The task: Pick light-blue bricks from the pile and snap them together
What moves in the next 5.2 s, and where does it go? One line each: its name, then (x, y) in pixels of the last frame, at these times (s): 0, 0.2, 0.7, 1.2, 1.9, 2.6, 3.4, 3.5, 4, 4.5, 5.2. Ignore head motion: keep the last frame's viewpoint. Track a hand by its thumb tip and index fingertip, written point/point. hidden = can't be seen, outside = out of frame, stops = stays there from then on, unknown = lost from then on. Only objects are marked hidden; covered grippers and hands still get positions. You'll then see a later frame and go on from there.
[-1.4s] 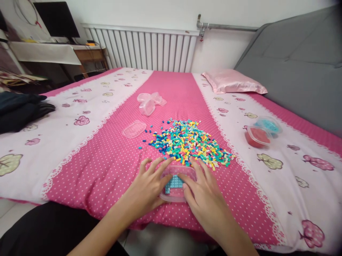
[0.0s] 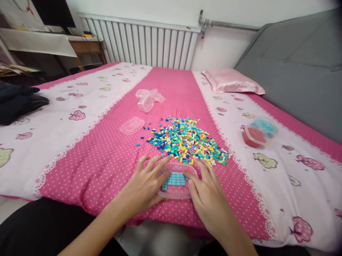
clear plastic tub: (177, 182) (177, 182) (177, 183) (177, 183) (179, 182) (175, 180) (186, 182) (186, 183) (189, 184) stops
slab of joined light-blue bricks: (175, 180) (175, 180) (174, 180) (173, 179) (176, 177) (175, 178) (185, 180) stops
left hand: (168, 194)/(173, 173) (168, 194)/(172, 173) (167, 189)/(172, 173) (167, 191)/(165, 188) (170, 205)/(172, 159) (169, 195)/(165, 155) (179, 197)/(175, 160) (178, 197)/(175, 160) (183, 200)/(177, 161) (183, 200)/(178, 161) (187, 200)/(180, 163)
right hand: (192, 180)/(183, 173) (191, 180)/(182, 174) (193, 186)/(186, 192) (214, 178)/(201, 171) (214, 180)/(203, 169) (231, 149)/(223, 145) (221, 150)/(214, 145) (224, 149)/(217, 143) (209, 146)/(201, 141) (187, 143)/(184, 144) (192, 143)/(190, 143)

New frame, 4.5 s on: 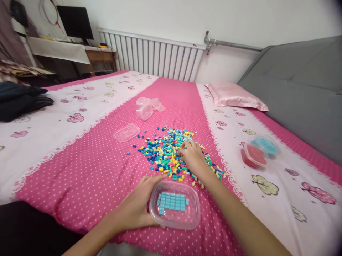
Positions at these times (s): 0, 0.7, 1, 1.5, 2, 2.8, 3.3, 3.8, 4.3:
small light-blue brick: hidden (183, 156) (181, 203) hidden hidden hidden hidden hidden hidden
left hand: (167, 225)/(166, 177) (171, 225)/(169, 180) (182, 229)/(170, 178) (173, 215)/(171, 195) (171, 211)/(171, 204) (172, 212)/(173, 212) (172, 211)/(171, 213) (172, 210)/(171, 212) (172, 212)/(173, 211)
right hand: (182, 156)/(178, 158) (186, 158)/(183, 158) (184, 201)/(181, 208) (180, 200)/(181, 213) (181, 199)/(178, 210) (178, 199)/(177, 207) (174, 201)/(175, 205) (178, 202)/(178, 208) (180, 199)/(181, 208)

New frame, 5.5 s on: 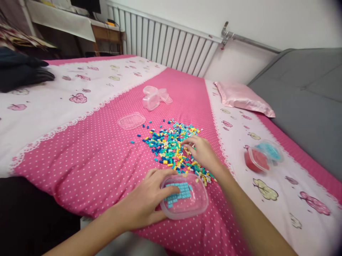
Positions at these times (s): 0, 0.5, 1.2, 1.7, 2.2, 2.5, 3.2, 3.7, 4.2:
small light-blue brick: hidden hidden hidden hidden (183, 139) (189, 162) (180, 202) hidden hidden
left hand: (168, 205)/(180, 194) (163, 205)/(178, 195) (163, 206)/(178, 194) (164, 205)/(179, 194) (165, 205)/(179, 194) (171, 210)/(177, 193) (171, 210)/(175, 204) (173, 211)/(174, 206) (173, 210)/(173, 207)
right hand: (186, 145)/(182, 146) (182, 139)/(184, 134) (183, 143)/(184, 137) (184, 143)/(185, 137) (180, 140)/(182, 136) (192, 164)/(189, 164) (186, 201)/(183, 206) (184, 196)/(185, 206) (184, 194)/(183, 204)

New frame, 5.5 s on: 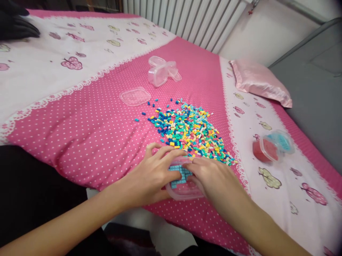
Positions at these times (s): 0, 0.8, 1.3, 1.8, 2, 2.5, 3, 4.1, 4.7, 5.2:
left hand: (176, 185)/(178, 180) (174, 185)/(178, 175) (174, 187)/(182, 168) (175, 189)/(183, 167) (175, 188)/(182, 168) (175, 188)/(181, 169) (175, 188)/(181, 169) (175, 186)/(189, 165) (169, 184)/(185, 166) (171, 186)/(185, 167)
right hand: (191, 172)/(185, 173) (189, 176)/(186, 175) (191, 173)/(187, 178) (189, 175)/(186, 177) (191, 178)/(189, 179) (187, 182)/(187, 181) (186, 183)/(187, 181) (224, 150)/(219, 152) (204, 123)/(207, 118) (209, 122)/(211, 118)

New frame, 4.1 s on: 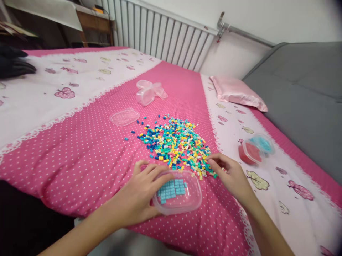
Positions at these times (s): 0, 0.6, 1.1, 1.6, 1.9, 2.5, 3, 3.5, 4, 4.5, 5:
small light-blue brick: hidden hidden (199, 134) (183, 194) (183, 198) hidden hidden hidden hidden hidden hidden
left hand: (166, 203)/(177, 178) (161, 201)/(174, 180) (163, 203)/(174, 181) (169, 209)/(176, 184) (172, 226)/(178, 198) (175, 225)/(174, 203) (175, 226)/(177, 201) (175, 224)/(177, 202) (173, 223)/(174, 203) (174, 208)/(174, 205) (174, 205)/(174, 205)
right hand: (208, 160)/(205, 162) (191, 135)/(194, 130) (195, 134)/(197, 130) (187, 191)/(180, 197) (188, 194)/(182, 200) (190, 193)/(185, 200) (185, 193)/(183, 197) (186, 193)/(184, 198) (192, 189)/(186, 195) (189, 201)/(182, 185) (184, 203)/(180, 189)

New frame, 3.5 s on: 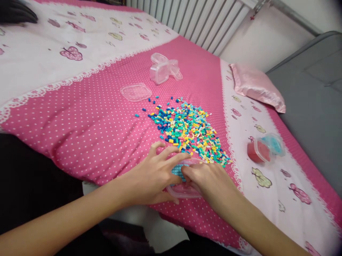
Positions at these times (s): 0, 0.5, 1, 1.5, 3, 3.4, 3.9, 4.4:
left hand: (178, 201)/(183, 183) (178, 200)/(180, 183) (181, 187)/(180, 185) (180, 185)/(180, 185) (181, 198)/(184, 180) (181, 193)/(186, 178) stops
right hand: (190, 176)/(188, 180) (200, 173)/(193, 178) (197, 184)/(191, 168) (191, 185)/(188, 172) (191, 184)/(187, 175) (191, 184)/(187, 174) (192, 184)/(188, 176) (196, 184)/(194, 182)

